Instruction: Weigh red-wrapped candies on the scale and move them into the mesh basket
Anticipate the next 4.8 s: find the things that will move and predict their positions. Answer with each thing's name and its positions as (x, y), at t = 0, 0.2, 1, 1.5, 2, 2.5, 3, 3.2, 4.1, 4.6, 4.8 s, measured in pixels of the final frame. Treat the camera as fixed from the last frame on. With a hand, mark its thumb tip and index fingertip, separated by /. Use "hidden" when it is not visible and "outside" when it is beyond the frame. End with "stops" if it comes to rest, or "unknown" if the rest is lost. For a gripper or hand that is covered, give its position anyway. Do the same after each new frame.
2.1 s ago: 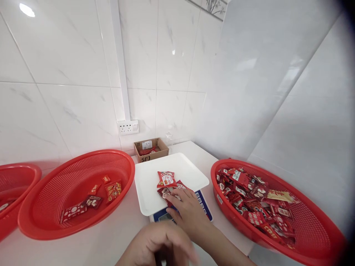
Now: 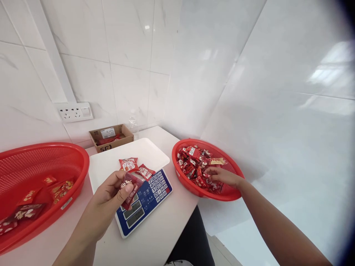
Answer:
dark maroon candy packet: (130, 189) (128, 189) (113, 186) (104, 187) (105, 186) (106, 186) (108, 186) (108, 186) (109, 185) (90, 181) (80, 179)
left hand: (133, 182)/(131, 184) (132, 182)/(130, 183) (113, 178)/(113, 178) (104, 180)/(105, 178) (105, 177)/(106, 177) (107, 177)/(108, 179) (109, 177)/(109, 179) (109, 177)/(110, 178) (111, 177)/(110, 179) (91, 173)/(91, 173) (81, 171)/(80, 171)
right hand: (210, 177)/(204, 175) (202, 162)/(198, 163) (185, 145)/(183, 144) (136, 179)/(135, 180) (134, 184)/(130, 178) (132, 191)/(130, 183) (132, 192)/(132, 184) (132, 192)/(131, 185) (146, 178)/(144, 171) (158, 180)/(156, 172) (183, 176)/(180, 169)

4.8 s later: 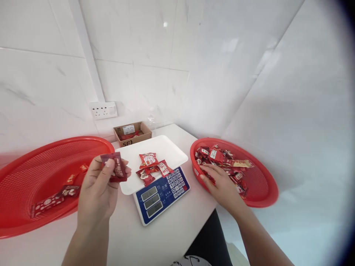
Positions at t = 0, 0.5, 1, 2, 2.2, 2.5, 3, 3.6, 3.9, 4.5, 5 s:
dark maroon candy packet: (115, 166) (126, 169) (128, 169) (132, 170) (131, 170) (131, 170) (147, 184) (137, 176) (141, 176) (144, 181) (148, 183)
bright orange-red candy: hidden hidden hidden hidden hidden (235, 176) (177, 182) (147, 166) (152, 164) (153, 169) (157, 166)
left hand: (117, 159)/(114, 159) (128, 161)/(125, 160) (132, 164)/(129, 162) (135, 165)/(132, 165) (135, 165)/(132, 164) (136, 165)/(133, 164) (150, 172)/(152, 162) (146, 162)/(150, 167) (149, 161)/(152, 168) (148, 164)/(148, 179) (147, 167)/(153, 175)
right hand: (203, 174)/(200, 167) (234, 192)/(230, 185) (231, 195)/(226, 182) (233, 194)/(230, 194) (231, 191)/(233, 194) (233, 173)/(233, 178) (181, 149)/(171, 150) (152, 156)/(149, 158) (146, 165)/(160, 173) (145, 176)/(155, 177) (150, 166)/(162, 176)

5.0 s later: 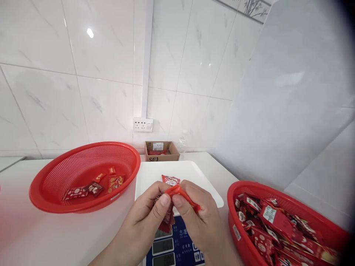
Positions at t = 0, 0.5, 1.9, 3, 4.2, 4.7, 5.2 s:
dark maroon candy packet: (166, 215) (151, 198) (151, 195) (161, 211) (161, 213) (162, 216) (156, 211)
bright orange-red candy: (183, 196) (172, 190) (172, 189) (180, 197) (162, 189) (171, 193) (175, 201)
left hand: (170, 192)/(175, 208) (169, 190)/(170, 194) (171, 190)/(169, 191) (182, 207)/(175, 226) (170, 188)/(169, 207) (167, 187)/(167, 207) (166, 188)/(166, 202)
right hand: (173, 193)/(186, 214) (171, 194)/(169, 204) (174, 193)/(167, 196) (179, 198)/(176, 220) (168, 199)/(170, 213) (162, 198)/(174, 213) (165, 202)/(183, 217)

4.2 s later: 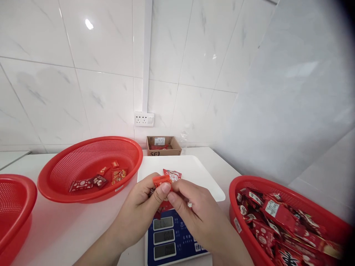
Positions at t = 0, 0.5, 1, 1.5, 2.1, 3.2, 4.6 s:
dark maroon candy packet: (161, 205) (162, 209) (155, 204) (157, 192) (185, 169) (288, 176) (283, 178)
narrow red candy with white label: (188, 196) (188, 196) (188, 196) (188, 196) (188, 196) (188, 196) (178, 199)
square red and white candy packet: (173, 176) (173, 176) (173, 176) (173, 176) (173, 176) (173, 176) (194, 180)
small red patterned candy: (167, 203) (167, 203) (167, 203) (167, 203) (167, 203) (183, 200) hidden
bright orange-red candy: (163, 182) (172, 187) (175, 194) (197, 175) (191, 173) (320, 184) (309, 185)
left hand: (170, 182)/(169, 200) (167, 180)/(167, 200) (166, 181)/(166, 194) (158, 172)/(161, 169) (163, 176)/(167, 167) (181, 211)/(178, 195) (183, 193)/(179, 171)
right hand: (168, 192)/(170, 206) (162, 191)/(175, 206) (165, 195)/(183, 210) (193, 171)/(191, 186) (195, 169)/(186, 184) outside/(293, 193) (334, 180)/(285, 196)

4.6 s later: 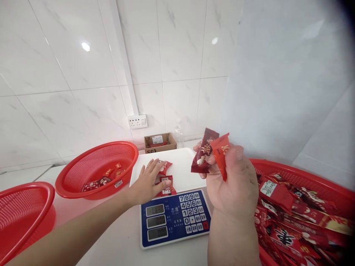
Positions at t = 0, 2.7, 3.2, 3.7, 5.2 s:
dark maroon candy packet: (205, 151) (187, 152) (189, 151) (186, 150) (185, 151)
narrow red candy with white label: (167, 188) (158, 179) stops
square red and white candy packet: (165, 167) (174, 169) stops
small dark red candy: (153, 180) (153, 180) (153, 180) (153, 180) (150, 166)
bright orange-red candy: (221, 153) (196, 153) (198, 152) (190, 146) (189, 146)
red mesh basket with sticker: (99, 170) (99, 170) (80, 173) outside outside
red mesh basket: (19, 219) hidden hidden (70, 200) (70, 200)
right hand: (234, 145)/(209, 166) (203, 147)/(196, 168) (203, 146)/(195, 166) (190, 142)/(188, 156) (190, 142)/(190, 159)

